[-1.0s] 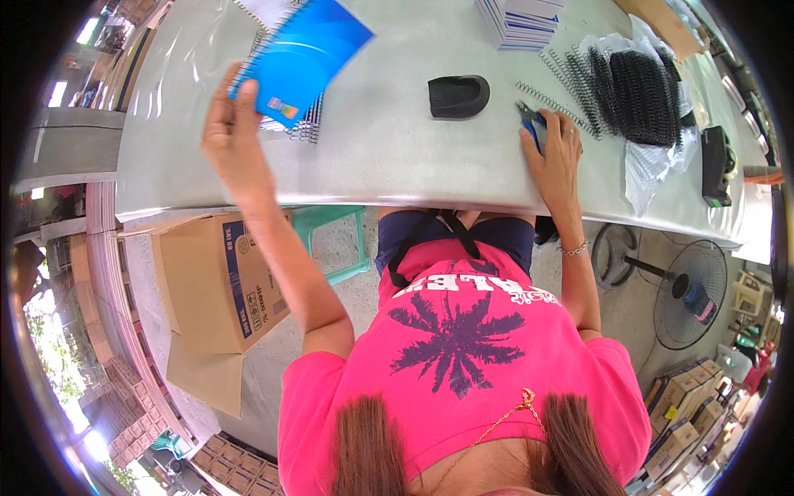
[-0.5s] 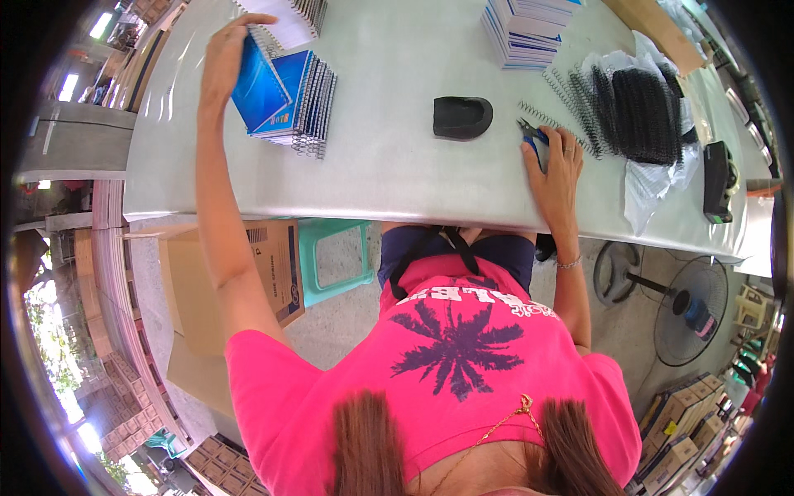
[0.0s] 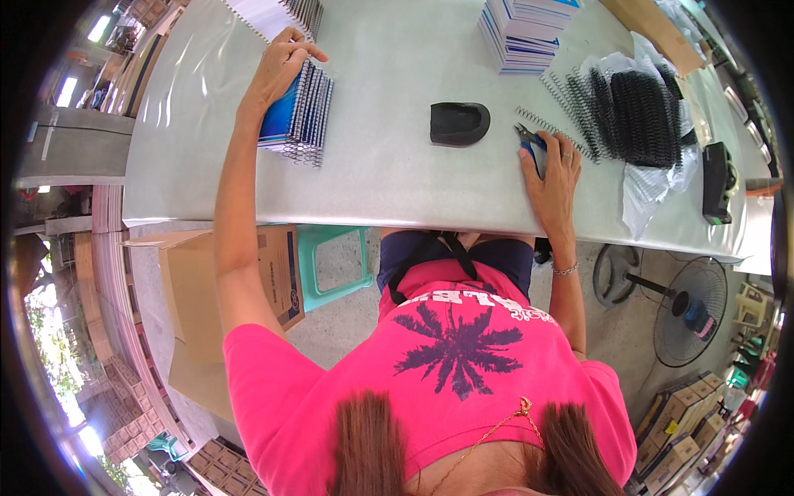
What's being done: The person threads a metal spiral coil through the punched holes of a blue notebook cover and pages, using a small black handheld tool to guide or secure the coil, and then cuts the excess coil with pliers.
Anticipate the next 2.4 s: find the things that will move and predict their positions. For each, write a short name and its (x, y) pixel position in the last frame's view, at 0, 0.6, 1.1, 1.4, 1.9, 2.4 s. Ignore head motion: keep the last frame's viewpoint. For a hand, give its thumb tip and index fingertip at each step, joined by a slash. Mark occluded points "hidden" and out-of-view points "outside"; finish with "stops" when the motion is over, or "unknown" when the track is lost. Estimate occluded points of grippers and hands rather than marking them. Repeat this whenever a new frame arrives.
blue unbound notebook: hidden hidden outside outside (466, 146) (447, 173)
left hand: (302, 50)/(319, 57) (295, 55)/(317, 53) (432, 125)/(447, 112) (465, 62)/(458, 26) (428, 140)/(441, 125) (414, 178)/(438, 159)
right hand: (523, 154)/(542, 133) (577, 49)/(580, 41) outside (562, 11)/(563, 0) (673, 140)/(683, 137) (690, 136)/(693, 134)

